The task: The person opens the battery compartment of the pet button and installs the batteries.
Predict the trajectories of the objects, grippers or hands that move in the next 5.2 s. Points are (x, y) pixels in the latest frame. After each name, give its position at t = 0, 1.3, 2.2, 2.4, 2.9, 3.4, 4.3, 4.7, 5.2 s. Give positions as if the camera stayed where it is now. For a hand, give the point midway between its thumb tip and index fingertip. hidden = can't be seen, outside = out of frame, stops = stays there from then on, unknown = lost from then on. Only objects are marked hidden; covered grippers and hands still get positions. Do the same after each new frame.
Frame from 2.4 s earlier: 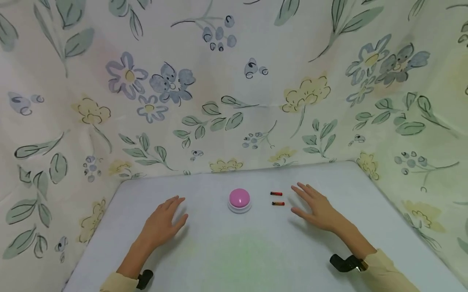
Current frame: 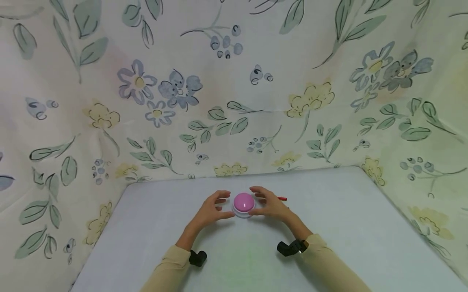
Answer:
pink and white pet button: (244, 204) (244, 205) (246, 212) (247, 213) stops
left hand: (232, 204) (241, 204) (244, 212) (246, 213) (247, 213) (248, 212) stops
right hand: (249, 201) (246, 204) (250, 214) (252, 214) (254, 216) stops

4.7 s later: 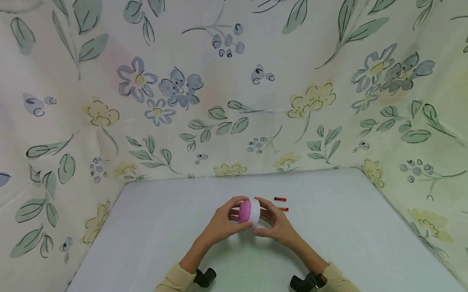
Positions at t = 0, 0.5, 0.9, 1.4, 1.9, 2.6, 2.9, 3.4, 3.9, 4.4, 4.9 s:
pink and white pet button: (249, 213) (250, 214) (249, 214) (251, 220) (251, 222) (250, 225) stops
left hand: (250, 213) (251, 213) (250, 214) (248, 219) (246, 224) (243, 228) (243, 227) (244, 226) (246, 226) (249, 226) (250, 226)
right hand: (255, 216) (254, 218) (254, 218) (255, 221) (254, 224) (252, 226) stops

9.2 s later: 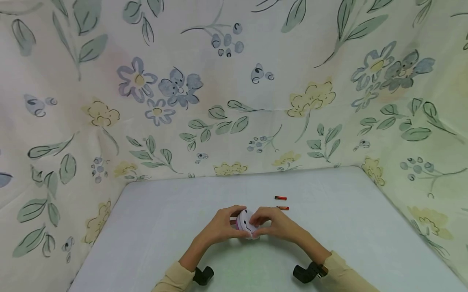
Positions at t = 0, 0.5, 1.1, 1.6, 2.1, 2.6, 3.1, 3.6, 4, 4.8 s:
pink and white pet button: (247, 223) (247, 223) (248, 223) (246, 221) (241, 214) stops
white battery cover: (252, 226) (254, 224) (256, 220) (269, 215) (282, 214) (290, 218) (288, 222) (284, 229) stops
left hand: (248, 222) (247, 222) (246, 222) (244, 220) (238, 213) stops
right hand: (251, 232) (253, 229) (262, 221) (274, 217) (286, 216) (294, 219) (294, 223) (294, 218) (296, 206) (287, 199)

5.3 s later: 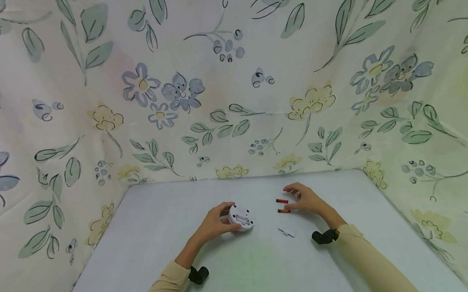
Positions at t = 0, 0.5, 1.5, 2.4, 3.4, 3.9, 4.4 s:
red and black battery: (282, 200) (283, 200) (282, 199) (261, 205) (252, 214) (245, 215) (243, 215)
right hand: (285, 200) (286, 203) (286, 203) (264, 209) (254, 217) (248, 217) (248, 206)

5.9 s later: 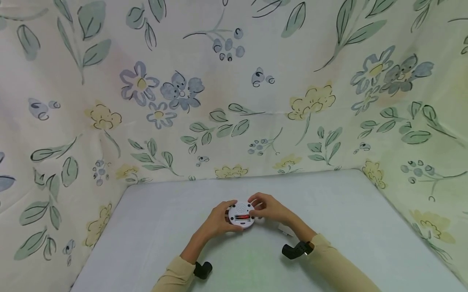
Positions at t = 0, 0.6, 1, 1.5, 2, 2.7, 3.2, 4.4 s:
red and black battery: (284, 211) (284, 211) (284, 211) (284, 211) (284, 210) (271, 209) (263, 204) (253, 206)
right hand: (248, 209) (273, 202) (281, 205) (287, 214) (287, 213) (273, 210) (265, 205) (252, 202)

